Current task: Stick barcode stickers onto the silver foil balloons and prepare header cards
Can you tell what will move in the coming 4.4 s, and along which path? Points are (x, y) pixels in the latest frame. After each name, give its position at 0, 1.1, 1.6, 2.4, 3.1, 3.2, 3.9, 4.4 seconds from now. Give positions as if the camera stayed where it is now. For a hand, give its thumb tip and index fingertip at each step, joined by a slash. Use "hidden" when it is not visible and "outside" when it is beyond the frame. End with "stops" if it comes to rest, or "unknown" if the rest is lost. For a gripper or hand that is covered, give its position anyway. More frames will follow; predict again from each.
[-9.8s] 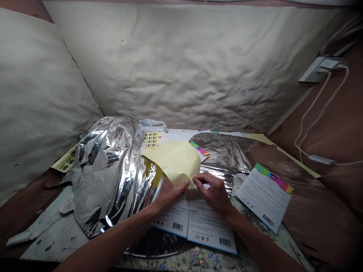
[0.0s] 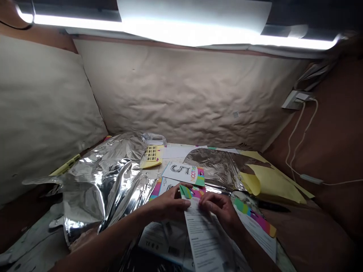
number 5 balloon header card: (170, 187) (170, 187) (170, 187) (170, 187) (170, 187) (170, 187) (179, 196) (181, 184)
rainbow-topped balloon header card: (204, 233) (193, 234) (195, 241) (198, 250) (199, 241) (198, 235) (241, 196) (233, 185)
left hand: (189, 208)/(193, 185) (188, 199)/(187, 193) (187, 197)/(182, 204) (185, 200)/(177, 209) (184, 196)/(178, 205) (184, 194)/(179, 201) (169, 217)/(176, 185) (160, 190)/(168, 181)
right hand: (206, 202)/(204, 208) (194, 233)/(189, 235) (197, 205)/(193, 203) (190, 211)/(187, 212) (195, 216)/(192, 213) (199, 200)/(200, 188) (239, 172)/(242, 164) (205, 181)/(202, 179)

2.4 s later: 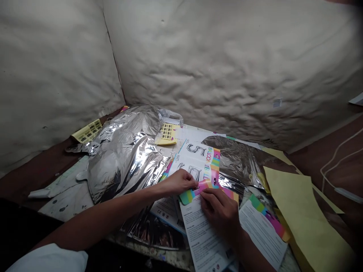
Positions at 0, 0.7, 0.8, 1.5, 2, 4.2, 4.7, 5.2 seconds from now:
large yellow sticker backing sheet: (303, 218) (303, 218) (303, 218) (303, 218) (303, 218) hidden (301, 220) (313, 229)
number 5 balloon header card: (193, 171) (193, 171) (193, 171) (195, 177) (201, 167) (199, 202) stops
rainbow-topped balloon header card: (205, 229) (207, 222) (208, 217) (257, 192) (252, 180) stops
left hand: (201, 184)/(191, 190) (200, 180)/(192, 186) (201, 178)/(194, 183) (182, 195)/(191, 167) (179, 169)/(187, 162) (127, 121)/(115, 113) unknown
right hand: (204, 195)/(201, 195) (210, 201)/(206, 198) (216, 187)/(218, 175) (267, 169)/(271, 161) (228, 170)/(224, 167) unknown

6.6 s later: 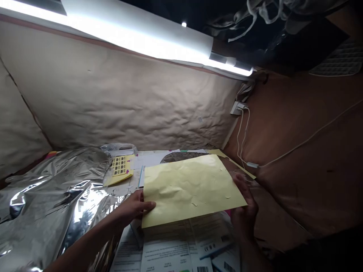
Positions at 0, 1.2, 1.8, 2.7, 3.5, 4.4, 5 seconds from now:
large yellow sticker backing sheet: (192, 190) (200, 203) (198, 203) (194, 216) (152, 193) (150, 176) (141, 166)
left hand: (157, 205)/(160, 195) (146, 209)/(160, 200) (155, 201)/(159, 200) (157, 197)/(159, 198) (153, 188)/(155, 180) (160, 191)/(160, 187) (129, 166)/(104, 147)
right hand: (231, 190)/(231, 179) (228, 197)/(225, 194) (227, 202)/(228, 195) (228, 205)/(224, 199) (160, 192)/(155, 190) (162, 193)/(160, 193) (176, 200)/(173, 202)

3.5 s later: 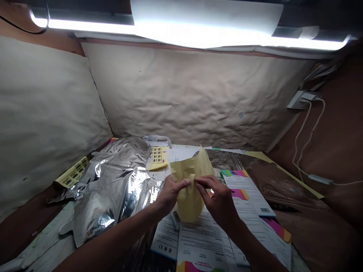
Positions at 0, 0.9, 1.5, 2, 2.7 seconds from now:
large yellow sticker backing sheet: (192, 185) (189, 169) (179, 158) (180, 158) (170, 155)
left hand: (193, 181)/(193, 174) (200, 185)/(198, 181) (170, 156)/(151, 137) (171, 156)/(155, 135) (166, 153)/(146, 133)
right hand: (199, 186)/(194, 183) (202, 187)/(199, 186) (214, 198)/(210, 199) (231, 259)/(223, 259) (244, 201)/(240, 202)

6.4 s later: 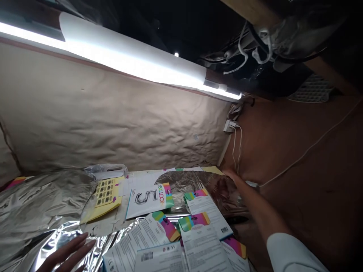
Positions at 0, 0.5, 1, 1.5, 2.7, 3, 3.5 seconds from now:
smaller yellow sticker sheet: (214, 171) (215, 166) (202, 155) (149, 214) (127, 221) (118, 223) (113, 226)
right hand: (217, 166)/(219, 165) (219, 160)/(222, 159) (216, 146)/(214, 145) (136, 213)/(123, 209) (152, 238)/(137, 244) (136, 258)/(125, 245) (120, 249)/(115, 249)

